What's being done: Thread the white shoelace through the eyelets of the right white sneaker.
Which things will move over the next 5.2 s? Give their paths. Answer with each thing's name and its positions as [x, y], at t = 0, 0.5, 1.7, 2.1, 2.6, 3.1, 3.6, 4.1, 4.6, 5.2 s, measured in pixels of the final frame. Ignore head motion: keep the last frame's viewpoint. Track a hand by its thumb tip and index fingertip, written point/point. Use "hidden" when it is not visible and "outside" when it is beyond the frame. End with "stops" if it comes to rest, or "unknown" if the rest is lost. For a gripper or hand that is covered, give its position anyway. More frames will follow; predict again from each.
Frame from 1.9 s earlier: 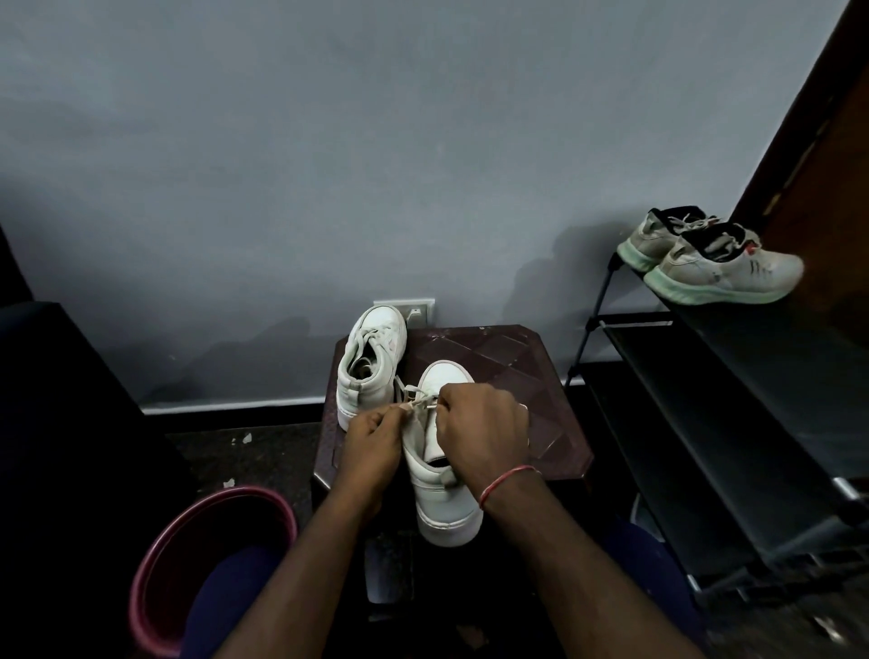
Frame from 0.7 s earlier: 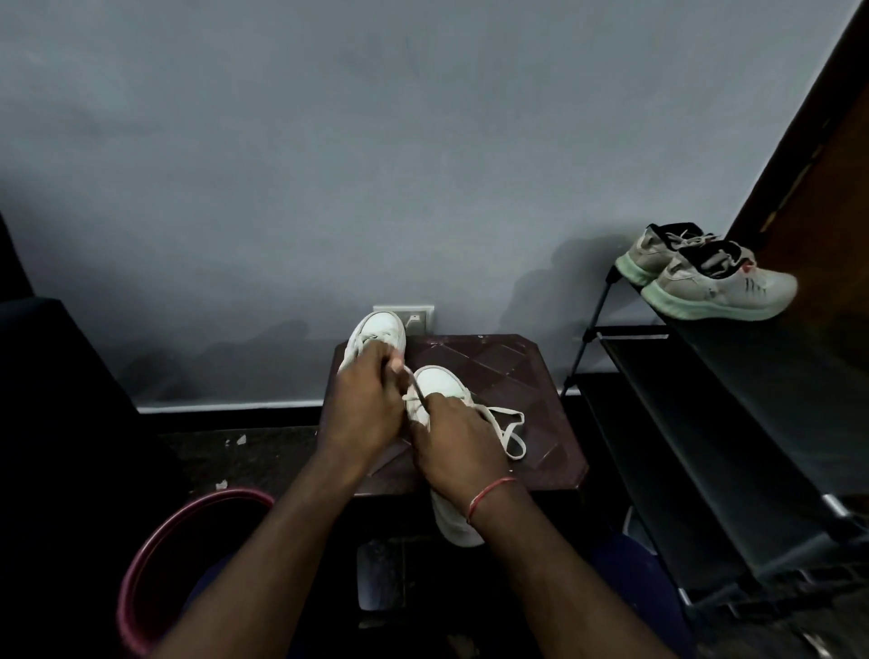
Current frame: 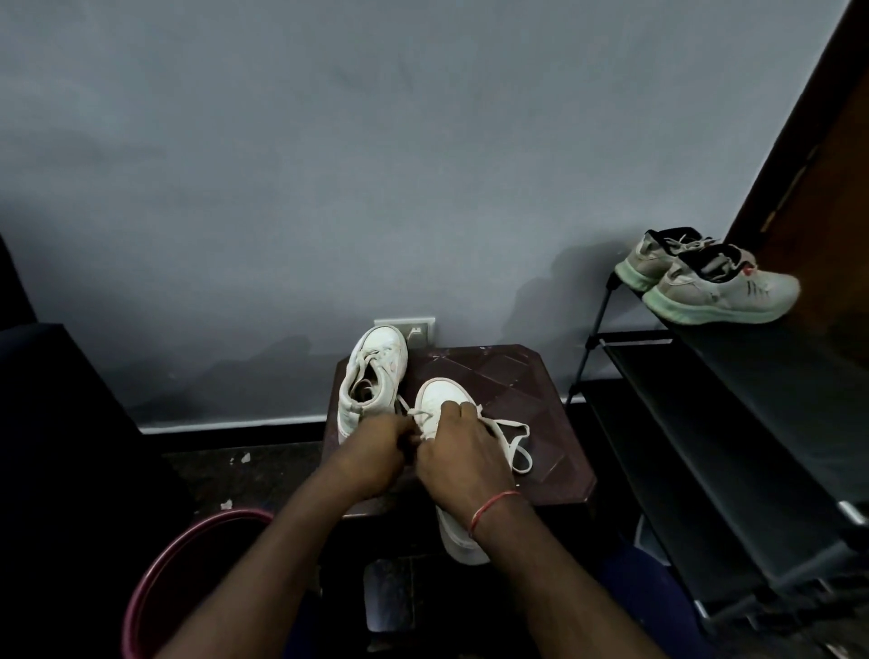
white sneaker: [452, 469] [449, 469] [463, 469] [465, 472] [472, 476] [478, 474] [479, 479] [493, 462] [485, 469] [476, 480]
white shoelace: [418, 419] [428, 418] [448, 419] [439, 424] [453, 441] [476, 441] [481, 449] [489, 428] [477, 421] [460, 434]
left hand: [409, 437]/[422, 441] [403, 389]/[418, 396] [428, 398]/[431, 421] [434, 418]/[420, 412] [427, 392]/[415, 400] [449, 358]/[447, 388] [473, 364]/[460, 378] [474, 358]/[459, 356] [453, 380]/[433, 391] [451, 438]/[437, 450]
right hand: [429, 436]/[440, 415] [437, 423]/[442, 397] [458, 384]/[462, 415] [431, 414]/[457, 423] [446, 423]/[471, 400] [492, 389]/[494, 383] [499, 393]/[515, 370] [474, 334]/[488, 322] [494, 379]/[498, 372] [459, 445]/[474, 434]

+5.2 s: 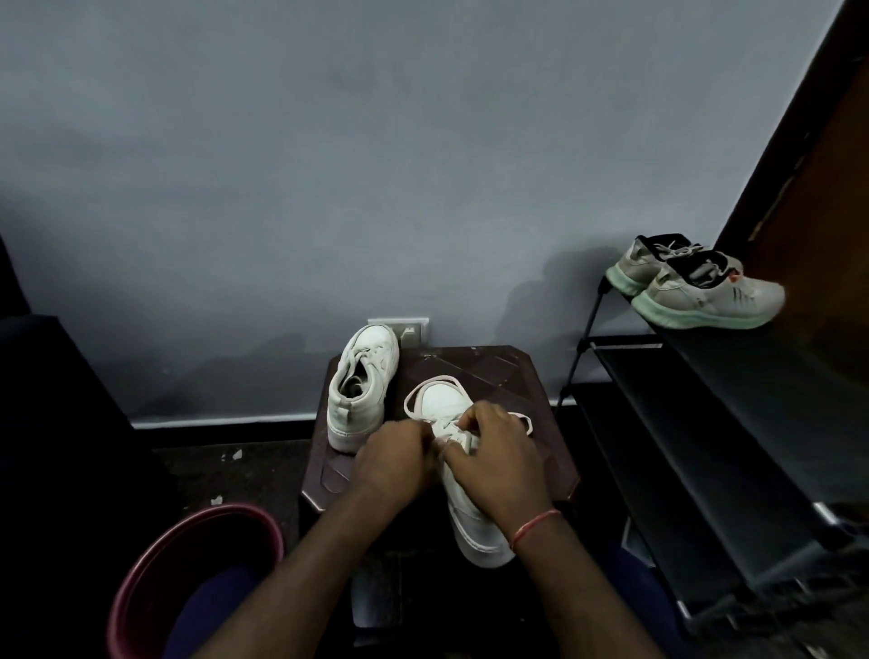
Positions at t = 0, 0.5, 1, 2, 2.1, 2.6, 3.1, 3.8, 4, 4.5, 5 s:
white shoelace: [448, 431] [438, 431] [441, 416] [460, 423] [462, 422] [458, 419] [456, 416] [456, 415] [454, 415] [453, 416] [469, 407]
left hand: [439, 434]/[424, 446] [431, 384]/[436, 401] [404, 364]/[400, 379] [447, 422]/[438, 424] [449, 421]/[438, 424] [444, 421]/[438, 428] [429, 413]/[424, 419] [446, 410]/[433, 418] [432, 403]/[423, 410] [432, 403]/[424, 416] [463, 377]/[456, 348]
right hand: [446, 440]/[460, 430] [449, 437]/[463, 428] [452, 434]/[466, 434] [476, 429]/[486, 432] [479, 422]/[487, 429] [473, 419]/[482, 427] [482, 413]/[491, 424] [473, 413]/[479, 422] [477, 410]/[482, 423] [483, 407]/[485, 422] [462, 359]/[463, 350]

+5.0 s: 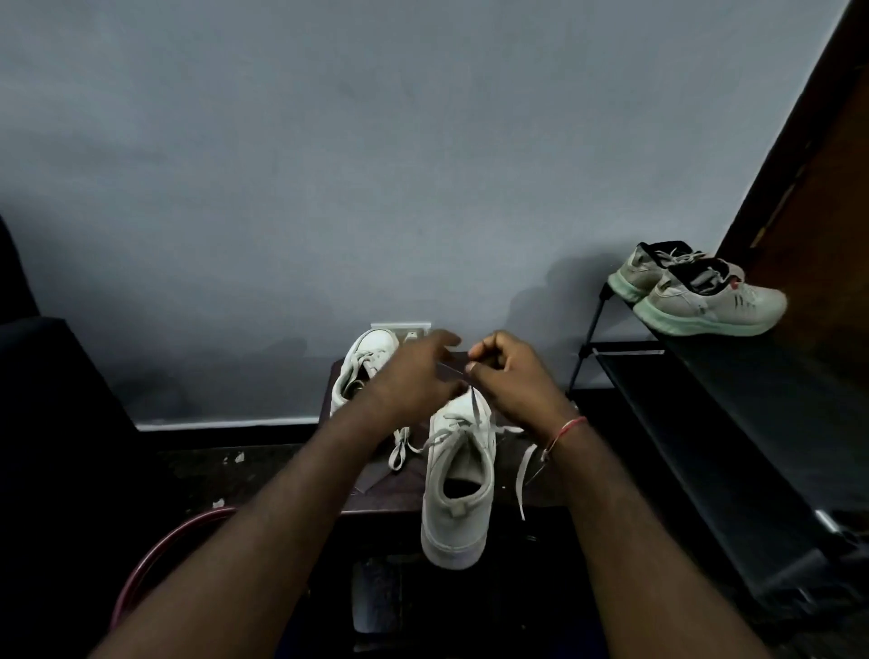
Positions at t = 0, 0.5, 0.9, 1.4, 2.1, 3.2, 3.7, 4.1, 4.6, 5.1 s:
white shoelace: [470, 412] [468, 368] [442, 362] [433, 405] [443, 442] [449, 433] stops
left hand: [464, 382]/[458, 354] [458, 371]/[464, 336] [399, 351]/[402, 361] [427, 367]/[436, 380] [465, 463]/[467, 461] [455, 447]/[451, 440] [462, 448]/[456, 441] [458, 439]/[466, 437] [474, 429]/[471, 445] [479, 434]/[453, 432]
right hand: [463, 365]/[464, 355] [462, 362]/[465, 378] [479, 380]/[462, 372] [438, 390]/[449, 388] [456, 462]/[472, 428] [465, 467]/[466, 444] [476, 447]/[460, 427] [480, 440]/[467, 428] [474, 434]/[462, 420] [478, 437]/[473, 413]

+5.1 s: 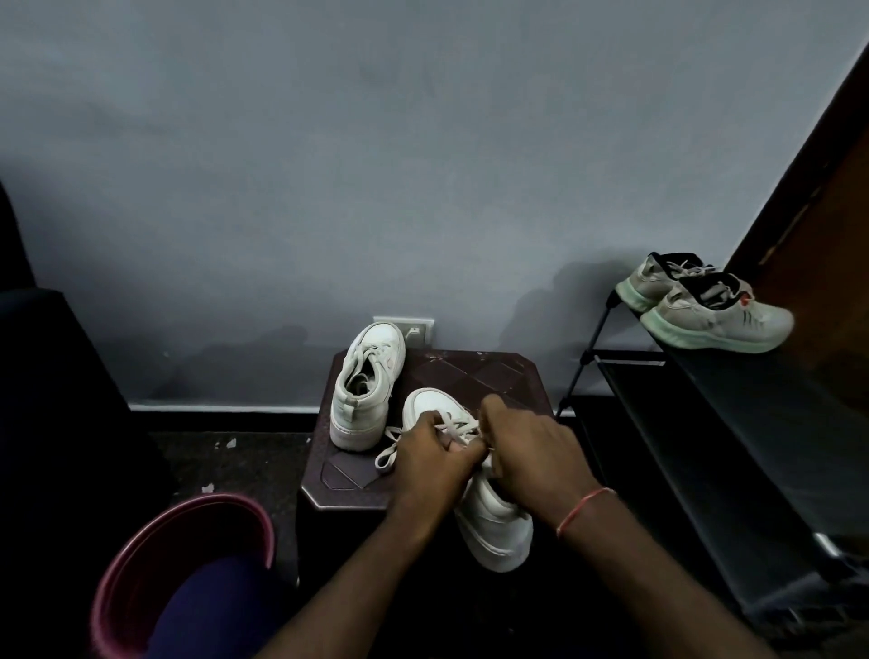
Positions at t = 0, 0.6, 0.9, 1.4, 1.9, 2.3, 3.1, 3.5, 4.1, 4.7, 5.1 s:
white sneaker: [475, 478] [474, 458] [471, 457] [485, 467] [478, 474] [473, 473] [465, 473] stops
white shoelace: [458, 428] [492, 411] [475, 415] [482, 416] [479, 420] [479, 422] [508, 404] [486, 436] [515, 423] [476, 431] [500, 446]
left hand: [485, 437]/[459, 433] [485, 409]/[495, 406] [466, 414]/[469, 412] [482, 418]/[484, 419] [480, 417]/[476, 418] [478, 414]/[476, 420] [472, 433]/[481, 411] [472, 432]/[479, 418] [468, 448]/[460, 411] [453, 454]/[435, 459] [452, 447]/[433, 459]
right hand: [485, 440]/[481, 415] [499, 412]/[508, 397] [481, 423]/[482, 423] [509, 433]/[498, 434] [495, 428]/[487, 426] [483, 431]/[476, 419] [544, 379]/[540, 374] [487, 438]/[473, 436] [572, 378]/[573, 378] [488, 426]/[489, 440] [529, 409]/[527, 422]

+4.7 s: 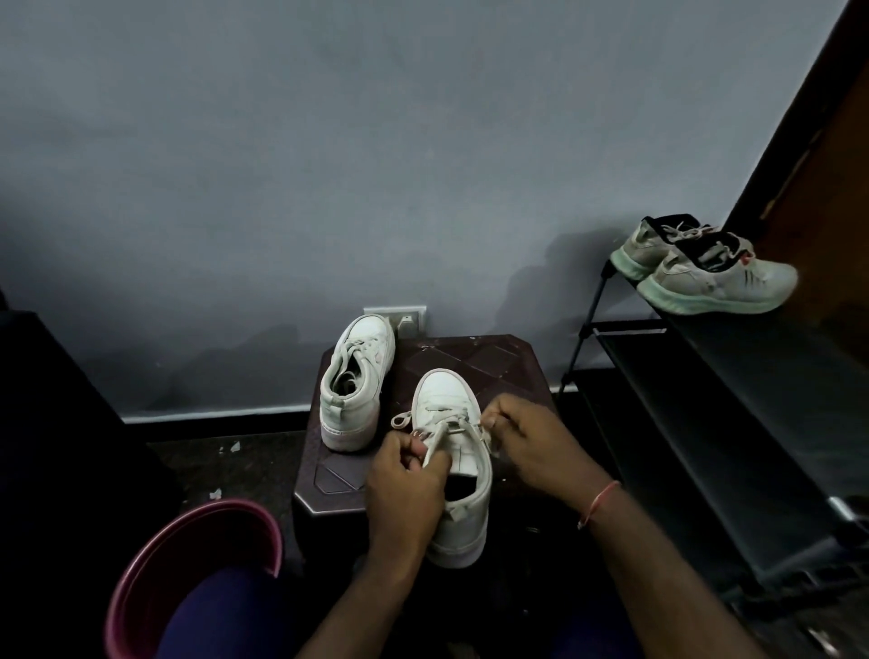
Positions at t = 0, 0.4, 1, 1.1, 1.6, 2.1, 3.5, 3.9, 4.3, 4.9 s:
white shoelace: [468, 423] [494, 436] [495, 420] [498, 430] [492, 420] [469, 419] [432, 427] [431, 399] [416, 384] [417, 366]
left hand: [446, 449]/[427, 456] [444, 443]/[425, 456] [442, 429]/[428, 412] [446, 425]/[429, 405] [462, 440]/[463, 398] [468, 432]/[474, 413] [418, 433]/[418, 433] [408, 371]/[404, 372] [412, 349]/[406, 326] [422, 366]/[420, 389]
right hand: [480, 416]/[483, 431] [522, 395]/[521, 409] [528, 382]/[515, 403] [533, 385]/[526, 404] [507, 402]/[509, 385] [477, 409]/[482, 421] [424, 458]/[435, 426] [454, 449]/[455, 416] [405, 427]/[408, 396] [436, 378]/[442, 359]

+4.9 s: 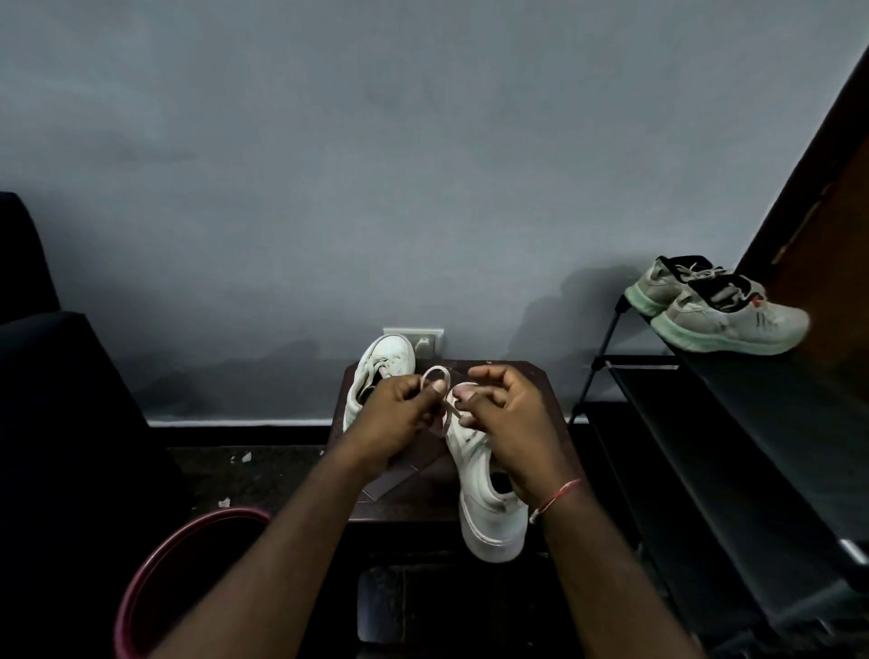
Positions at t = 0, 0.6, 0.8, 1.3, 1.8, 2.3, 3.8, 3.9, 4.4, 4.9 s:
white sneaker: [482, 472] [482, 472] [482, 472] [482, 472] [495, 471] [490, 461] [493, 470] [493, 472] [499, 473] [502, 475]
white shoelace: [443, 383] [445, 387] [455, 382] [447, 402] [506, 388] [488, 422] [482, 418] [483, 421] stops
left hand: [447, 383]/[444, 405] [433, 358]/[437, 376] [457, 394]/[463, 405] [422, 346]/[446, 349] [506, 433]/[487, 397] [473, 476]/[471, 453] [492, 464]/[492, 437] [492, 466]/[490, 442] [481, 437]/[473, 430] [483, 433]/[472, 430]
right hand: [460, 395]/[466, 378] [457, 362]/[455, 377] [468, 360]/[462, 376] [450, 419]/[446, 411] [520, 390]/[523, 389] [496, 437]/[501, 426] [497, 431]/[496, 418] [499, 437]/[500, 420] [496, 440]/[497, 430] [506, 432]/[494, 434]

